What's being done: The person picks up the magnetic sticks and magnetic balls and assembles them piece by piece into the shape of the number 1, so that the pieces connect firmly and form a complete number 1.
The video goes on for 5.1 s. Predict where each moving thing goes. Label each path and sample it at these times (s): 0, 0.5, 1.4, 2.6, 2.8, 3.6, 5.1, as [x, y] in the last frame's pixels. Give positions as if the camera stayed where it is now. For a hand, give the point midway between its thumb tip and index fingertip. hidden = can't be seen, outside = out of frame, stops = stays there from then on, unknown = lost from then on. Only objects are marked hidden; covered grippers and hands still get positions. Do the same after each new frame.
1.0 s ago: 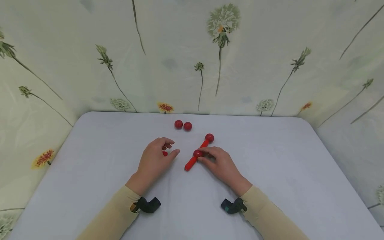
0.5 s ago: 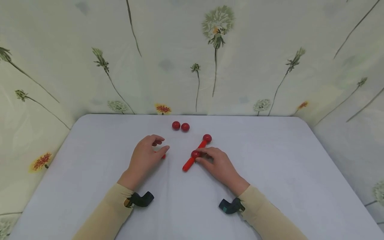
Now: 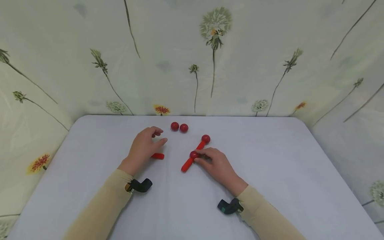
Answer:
red magnetic ball: [175, 126] [175, 126] [175, 127] [158, 135] [155, 142] [167, 167] [173, 175]
left hand: [172, 136] [176, 128] [184, 127] [169, 135] [166, 142] [176, 165] [183, 174]

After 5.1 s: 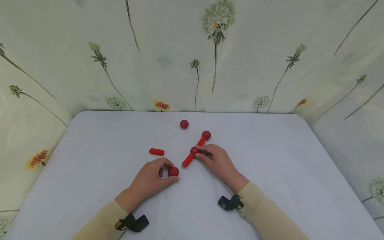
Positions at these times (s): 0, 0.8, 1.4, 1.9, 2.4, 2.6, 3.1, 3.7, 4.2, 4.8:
red magnetic ball-and-stick chain: [195, 150] [195, 150] [195, 150] [195, 150] [195, 150] [195, 149] [195, 149] [196, 148] [196, 148] [199, 141]
red magnetic ball: [173, 172] [177, 171] [179, 170] [180, 170] [179, 169] [179, 169] [180, 167] [180, 168] [181, 167] [183, 159]
left hand: [183, 171] [187, 170] [189, 168] [189, 168] [188, 168] [188, 168] [188, 166] [169, 150] [166, 151] [165, 151]
right hand: [204, 151] [203, 151] [203, 151] [203, 151] [203, 151] [203, 150] [203, 149] [204, 149] [205, 148] [207, 142]

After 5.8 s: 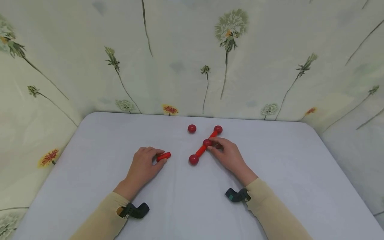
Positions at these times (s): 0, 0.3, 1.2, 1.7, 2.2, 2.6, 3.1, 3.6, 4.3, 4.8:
red magnetic stick: [164, 157] [163, 156] [171, 160] [175, 163] [178, 166] [180, 166] [184, 167] stops
left hand: [173, 155] [173, 156] [180, 160] [183, 163] [187, 165] [189, 165] [193, 166] stops

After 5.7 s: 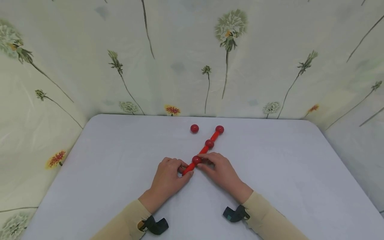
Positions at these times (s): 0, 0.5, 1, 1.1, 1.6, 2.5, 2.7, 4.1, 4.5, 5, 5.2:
red magnetic ball: [194, 129] [194, 129] [194, 129] [194, 129] [194, 129] [194, 129] [193, 128] [169, 161] [172, 168] [173, 172] [173, 173]
left hand: [197, 168] [198, 168] [193, 158] [189, 151] [192, 131] [203, 129] [203, 130] [178, 160] [179, 166] [180, 171] [181, 171]

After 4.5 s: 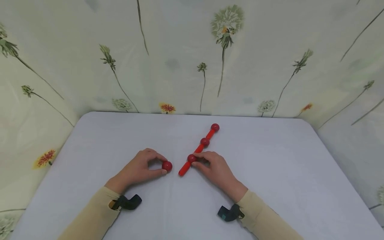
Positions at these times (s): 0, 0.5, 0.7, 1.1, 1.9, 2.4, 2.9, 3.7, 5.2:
red magnetic ball: [167, 167] [168, 171] [168, 173] [167, 172] [171, 178] [173, 179] [177, 179] [178, 177] hidden
left hand: [174, 165] [176, 170] [176, 170] [176, 171] [178, 176] [180, 177] [184, 176] [184, 176] unknown

